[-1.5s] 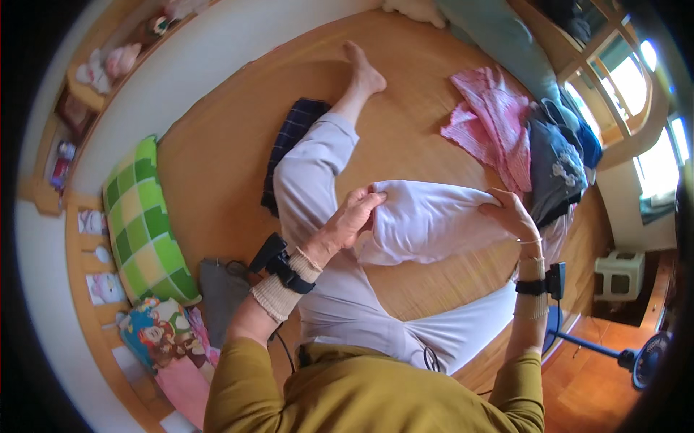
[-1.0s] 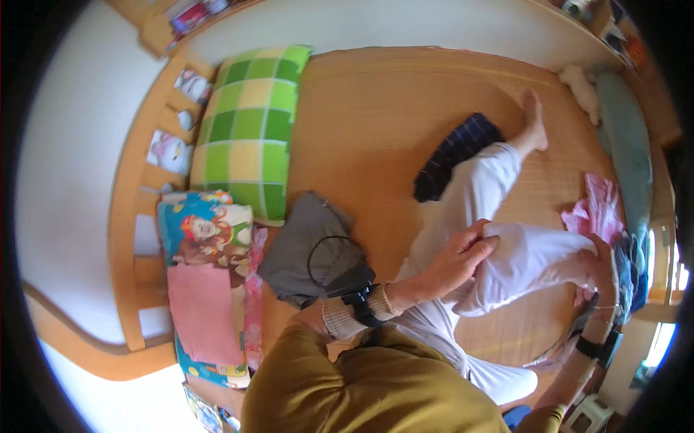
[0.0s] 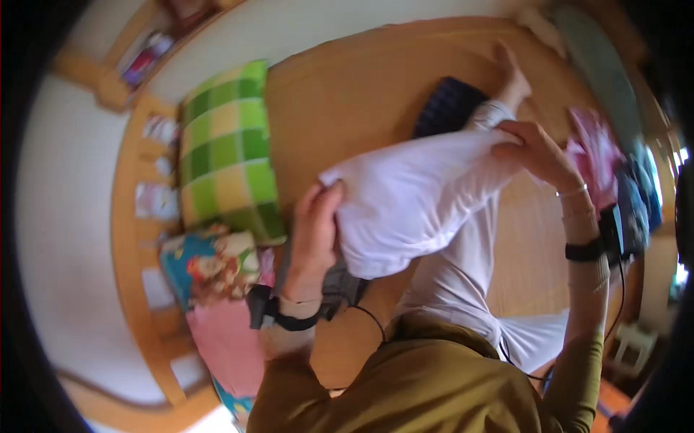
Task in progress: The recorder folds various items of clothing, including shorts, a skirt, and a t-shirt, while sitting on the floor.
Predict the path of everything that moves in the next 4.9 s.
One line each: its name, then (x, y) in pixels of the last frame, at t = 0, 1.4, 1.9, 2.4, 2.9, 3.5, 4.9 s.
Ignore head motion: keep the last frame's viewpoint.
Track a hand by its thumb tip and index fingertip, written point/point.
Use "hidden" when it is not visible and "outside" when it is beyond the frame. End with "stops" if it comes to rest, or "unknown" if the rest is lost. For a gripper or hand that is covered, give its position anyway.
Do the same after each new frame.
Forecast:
folded white garment: (410, 198) (229, 324) (217, 320) (207, 294) stops
blue denim skirt: (631, 206) (631, 206) (631, 206) (631, 206) (631, 206) (653, 207) (605, 189)
left hand: (339, 183)/(347, 172) (186, 387)/(186, 380) (259, 383)/(248, 371) (254, 355)/(237, 343) (270, 299)/(252, 285) (487, 87)/(493, 73) (591, 182)/(586, 168)
right hand: (498, 154)/(492, 135) (201, 270)/(192, 249) (231, 285)/(223, 288) (272, 209)/(266, 208) (421, 85)/(417, 83) (648, 180)/(655, 188) (628, 246)/(629, 251)

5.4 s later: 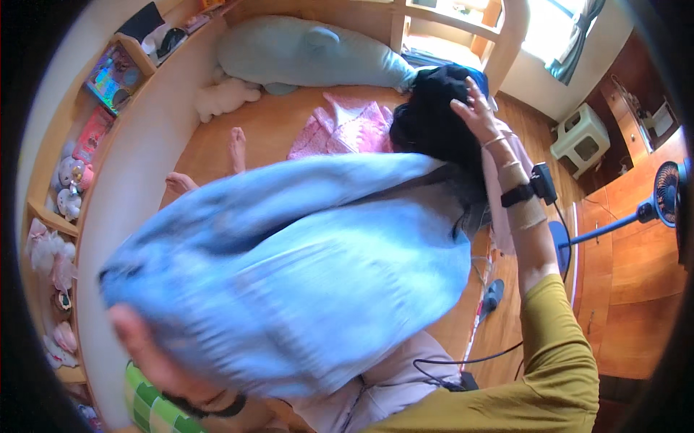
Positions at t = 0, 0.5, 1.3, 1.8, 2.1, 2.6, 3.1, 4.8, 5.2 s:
blue denim skirt: (304, 271) (308, 312) (302, 318) (300, 314) (289, 273) (312, 263) (299, 251) (301, 331) (337, 316)
black garment: (436, 117) (416, 134) stops
left hand: (131, 310)/(138, 277) (141, 365)/(149, 355) (158, 375)/(169, 365) (133, 363)/(143, 354) (154, 323)/(166, 313) (215, 367)/(211, 345) (166, 316)/(173, 309) (127, 375)/(130, 371) (218, 375)/(226, 376)
right hand: (454, 107)/(468, 82) (455, 233)/(458, 222) (424, 245)/(428, 245) (480, 127)/(477, 129) (425, 122)/(428, 114) (442, 235)/(445, 230) (504, 138)/(497, 134) (452, 52)/(449, 53) (445, 204)/(446, 201)

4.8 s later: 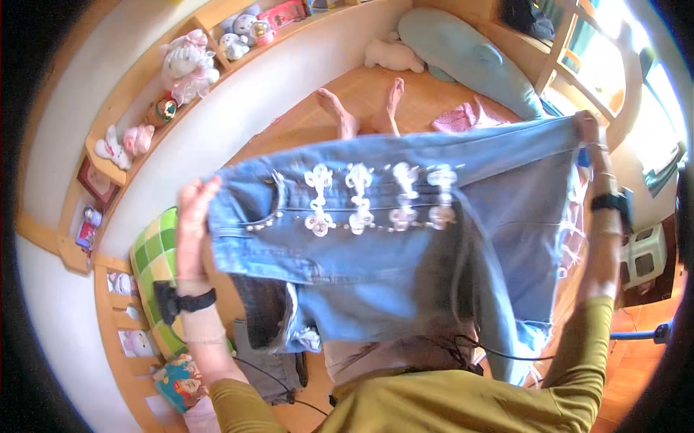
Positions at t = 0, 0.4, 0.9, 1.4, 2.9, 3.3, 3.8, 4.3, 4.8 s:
blue denim skirt: (396, 238) (405, 262) (407, 266) (419, 259) (411, 259) (409, 258) (405, 261) (394, 256) (354, 249)
left hand: (212, 187)/(215, 188) (275, 252)/(278, 259) (276, 249)/(281, 254) (324, 213)/(320, 207) (476, 214)/(469, 204) (316, 196)/(314, 196) (287, 258)/(288, 264) (307, 302)/(310, 304) (270, 274)/(267, 280)
right hand: (573, 113)/(572, 114) (528, 218)/(529, 218) (513, 239)/(513, 241) (521, 243)/(519, 241) (520, 224)/(521, 222) (520, 292)/(520, 296) (554, 270)/(556, 269) (528, 242)/(529, 233) (317, 321)/(302, 307)

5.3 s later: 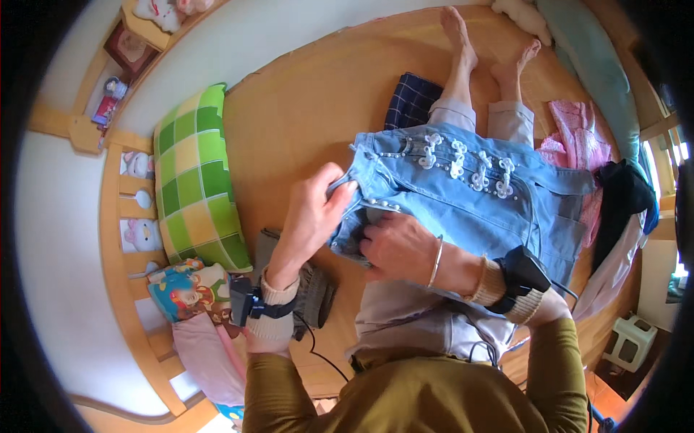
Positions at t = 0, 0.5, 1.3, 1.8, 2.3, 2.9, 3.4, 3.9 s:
blue denim skirt: (466, 206) (466, 214) (464, 214) (463, 227) (464, 227) (491, 231) (476, 229) (485, 237)
left hand: (351, 186)/(342, 189) (349, 214)/(352, 213) (349, 170)/(353, 181) (357, 185)/(353, 185) (347, 225)/(348, 226) (349, 219)/(350, 221) (338, 221)/(343, 219) (316, 215)/(315, 211)
right hand: (370, 280)/(381, 253) (379, 295)/(369, 274) (389, 283)/(380, 269) (433, 274)/(431, 265) (551, 288)/(551, 279) (585, 241)/(590, 233) (542, 314)/(541, 319) (565, 320)/(562, 320)

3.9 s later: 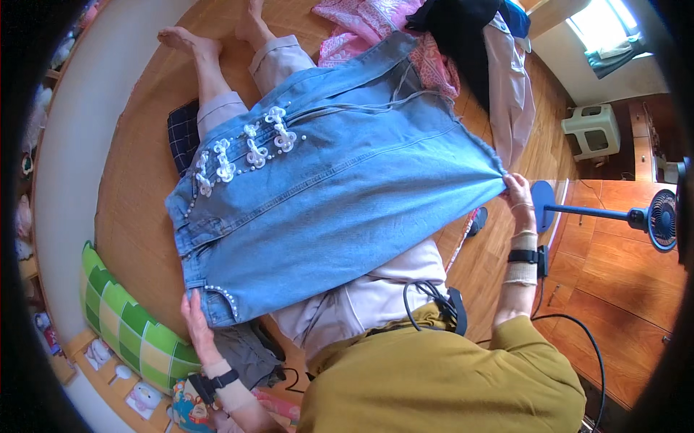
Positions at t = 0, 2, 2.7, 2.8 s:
blue denim skirt: (331, 184) (279, 144) (275, 139) (275, 137)
left hand: (197, 291)/(198, 285) (186, 208)/(193, 213) (188, 232)/(208, 227) (187, 231)/(209, 227)
right hand: (499, 176)/(496, 177) (337, 92)/(336, 76) (252, 150)/(248, 121) (254, 150)/(250, 121)

